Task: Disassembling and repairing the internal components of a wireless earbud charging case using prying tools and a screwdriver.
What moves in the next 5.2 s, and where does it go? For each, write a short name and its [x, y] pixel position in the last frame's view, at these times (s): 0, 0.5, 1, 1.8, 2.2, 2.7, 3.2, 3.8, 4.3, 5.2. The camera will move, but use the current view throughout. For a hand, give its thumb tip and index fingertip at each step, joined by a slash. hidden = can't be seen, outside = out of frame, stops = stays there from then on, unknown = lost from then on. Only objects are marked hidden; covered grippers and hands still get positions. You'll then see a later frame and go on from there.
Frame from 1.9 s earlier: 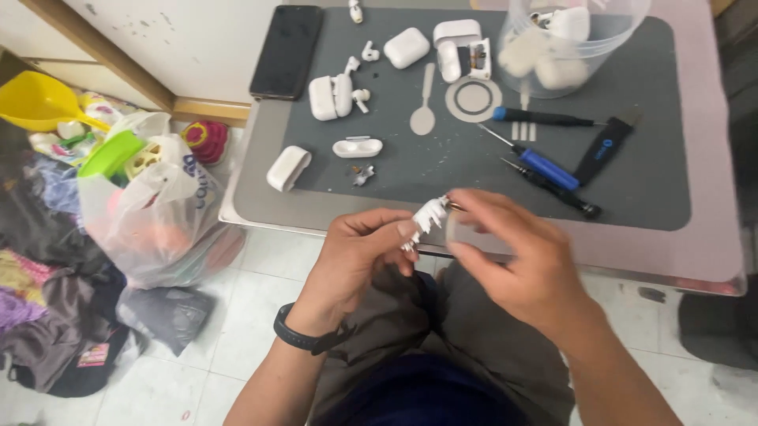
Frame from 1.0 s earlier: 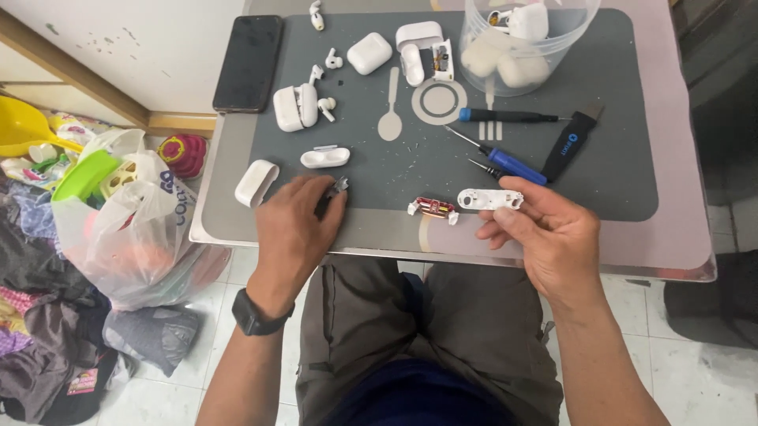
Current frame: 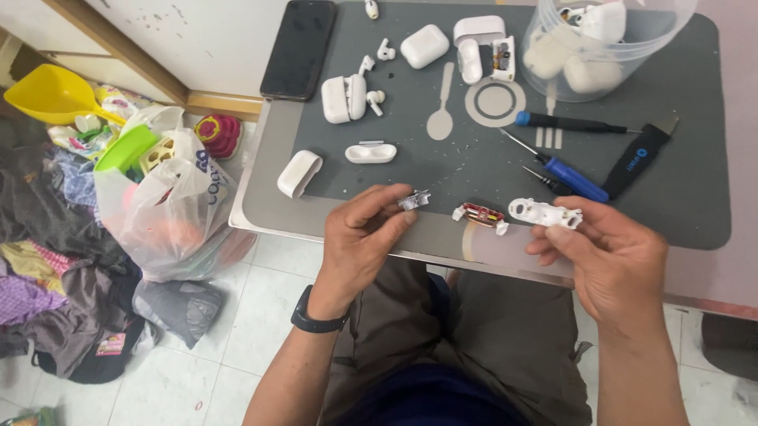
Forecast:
white plastic inner case frame: [545, 214] [543, 218] [545, 219] [544, 221] [544, 222] [540, 224] [543, 224] [554, 225] stops
small gray plastic bracket: [415, 200] [433, 216] [463, 218] [466, 228] [505, 246] [548, 243] [574, 232] stops
left hand: [413, 214]/[411, 189] [431, 229]/[428, 206] [445, 234]/[445, 228] [459, 243]/[453, 219] [491, 259]/[485, 238] [526, 240]/[526, 236] [552, 229]/[543, 217] [558, 230]/[545, 219] [544, 226]/[532, 201] [538, 244]/[542, 211]
right hand: [549, 228]/[554, 203] [546, 234]/[555, 202] [549, 236]/[556, 205] [551, 239]/[558, 208] [550, 243]/[561, 209] [547, 244]/[556, 211] [547, 247]/[556, 213] [551, 253]/[561, 216] [555, 251]/[561, 221] [569, 248]/[567, 218]

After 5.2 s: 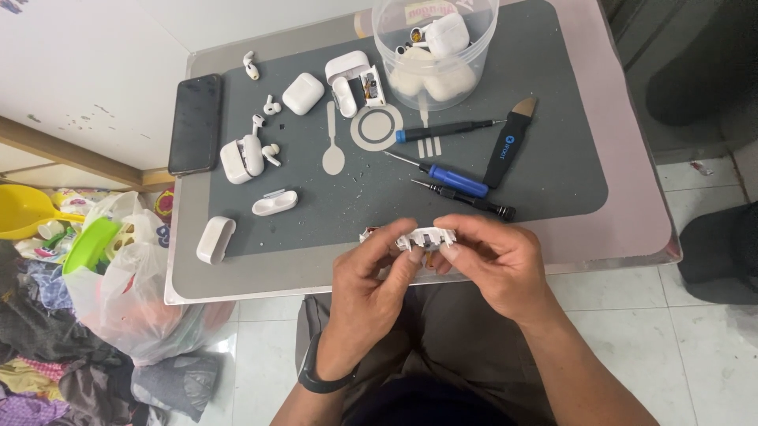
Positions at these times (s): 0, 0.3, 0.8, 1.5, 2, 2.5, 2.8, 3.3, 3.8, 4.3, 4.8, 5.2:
white plastic inner case frame: [426, 237] [426, 235] [410, 223] [369, 209] [354, 210] [346, 218] [337, 224] [330, 249] [298, 233] [293, 234] stops
small gray plastic bracket: [426, 243] [426, 238] [412, 226] [370, 211] [355, 216] [344, 225] [335, 229] [327, 253] [297, 237] [293, 238] [292, 238] [286, 240]
left hand: [415, 254]/[409, 224] [414, 249]/[413, 224] [396, 239]/[400, 212] [349, 217]/[356, 189] [347, 226]/[340, 191] [338, 238]/[329, 203] [336, 249]/[320, 204] [328, 266]/[321, 231] [302, 250]/[292, 228] stops
right hand: [445, 250]/[437, 223] [441, 242]/[431, 226] [430, 237]/[421, 211] [390, 219]/[381, 200] [371, 223]/[364, 193] [360, 229]/[357, 204] [350, 233]/[349, 210] [344, 257]/[338, 230] [341, 264]/[333, 232] [299, 263]/[272, 240] [303, 264]/[278, 240] [297, 233]/[290, 213]

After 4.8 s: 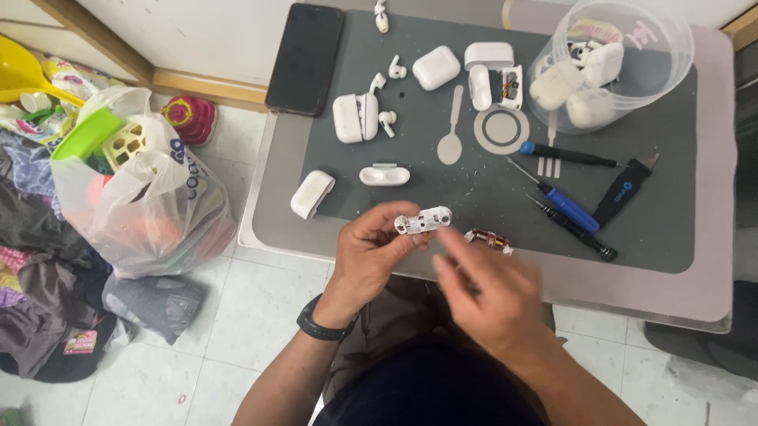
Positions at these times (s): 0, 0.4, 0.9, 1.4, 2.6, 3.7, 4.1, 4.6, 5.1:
white plastic inner case frame: [423, 220] [421, 222] [424, 217] [543, 245] [568, 220] [537, 218] [543, 228] stops
red circuit board assembly: [488, 239] [488, 239] [488, 239] hidden [507, 238] [537, 228] [600, 232] [606, 231] [612, 229]
small gray plastic bracket: [422, 224] [419, 225] [425, 222] [549, 249] [568, 221] [537, 219] hidden hidden hidden
left hand: [421, 236]/[418, 211] [425, 239]/[419, 209] [419, 230]/[419, 204] [533, 248]/[540, 211] [491, 243]/[503, 225] [506, 234]/[522, 219] [563, 237]/[577, 230] [560, 230]/[579, 224] [561, 230]/[589, 214]
right hand: [437, 256]/[437, 231] [442, 225]/[441, 203] [470, 218]/[475, 192] [532, 269]/[545, 231] [567, 243]/[578, 213] [540, 237]/[549, 206] [543, 241]/[549, 212] [541, 243]/[543, 214] [547, 245]/[544, 216]

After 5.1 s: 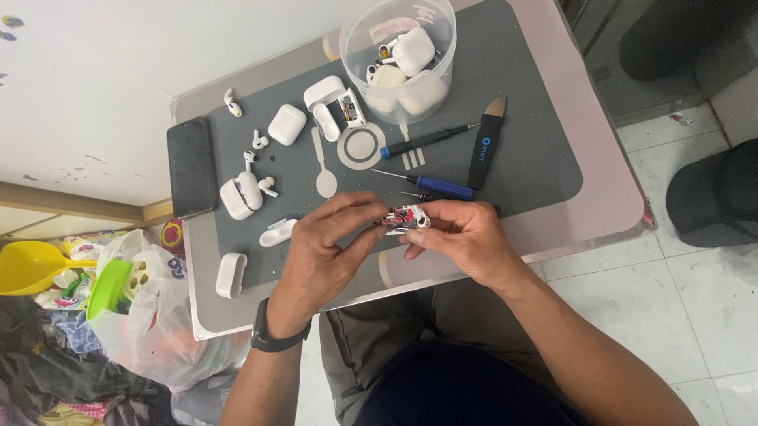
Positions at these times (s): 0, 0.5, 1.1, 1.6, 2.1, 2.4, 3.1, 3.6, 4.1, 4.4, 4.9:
white plastic inner case frame: [406, 222] [406, 223] [405, 223] [405, 220] [412, 211] [414, 212] [411, 209] [414, 207] [432, 228] [434, 221] [431, 226]
red circuit board assembly: [399, 217] [395, 217] [391, 210] [369, 202] [344, 238] [356, 250] stops
small gray plastic bracket: hidden [406, 227] [404, 224] [405, 220] [412, 213] [415, 214] [411, 210] [414, 209] [423, 226] [392, 194] hidden
left hand: [383, 229]/[389, 208] [381, 229]/[388, 206] [378, 225]/[380, 206] [372, 227]/[364, 204] [355, 249]/[331, 224] [336, 257]/[329, 231] [363, 236]/[360, 214] [395, 201]/[394, 179] [421, 217]/[450, 199] [387, 218]/[414, 189] [358, 241]/[348, 218]
right hand: [411, 236]/[404, 211] [413, 238]/[404, 211] [413, 239]/[406, 210] [413, 238]/[406, 210] [418, 229]/[417, 201] [421, 229]/[420, 200] [417, 228]/[418, 198] [431, 221]/[422, 197] [440, 234]/[420, 228] [433, 237]/[419, 220] [428, 245]/[419, 217]

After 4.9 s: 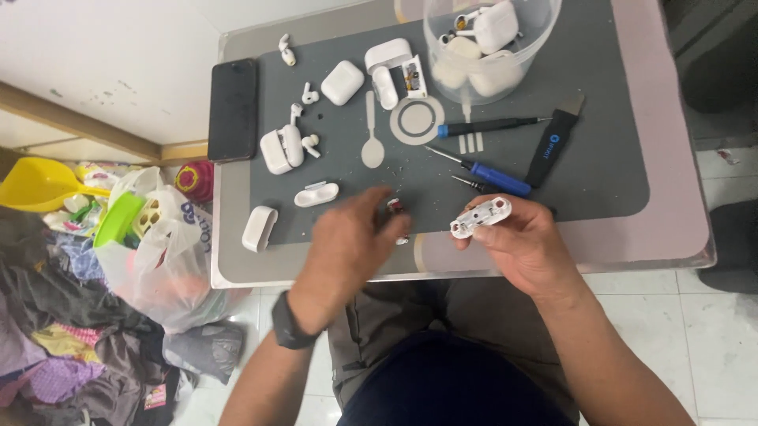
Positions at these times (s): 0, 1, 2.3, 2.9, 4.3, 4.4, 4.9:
red circuit board assembly: [398, 219] [460, 201] [467, 209] stops
left hand: [400, 219]/[392, 193] [451, 224]/[443, 201] [445, 231]/[453, 205] [450, 223]/[453, 202] [457, 212]/[465, 193] stops
right hand: [474, 236]/[469, 206] [458, 231]/[455, 208] [463, 230]/[457, 214] [465, 229]/[458, 211] [467, 231]/[458, 218] stops

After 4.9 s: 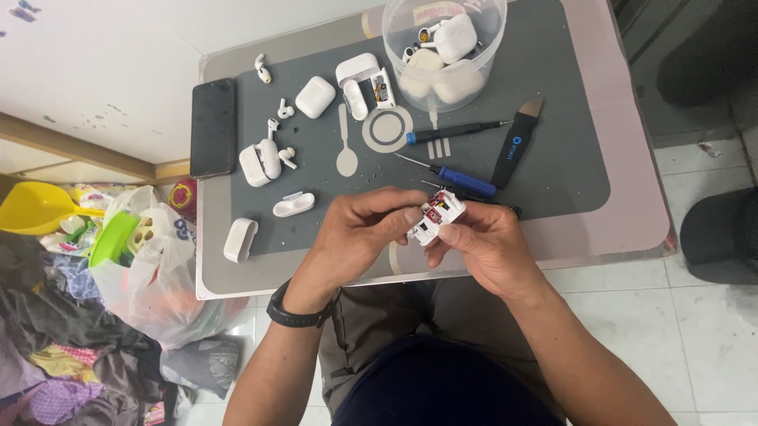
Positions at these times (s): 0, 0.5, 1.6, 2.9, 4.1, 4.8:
left hand: [416, 212]/[427, 193] [420, 217]/[426, 191] [422, 217]/[428, 192] [420, 222]/[424, 198] [433, 212]/[430, 199] [438, 220]/[432, 196]
right hand: [439, 231]/[430, 224] [436, 232]/[430, 216] [438, 231]/[431, 212] [431, 235]/[429, 219] [444, 226]/[435, 219] [444, 223]/[434, 206]

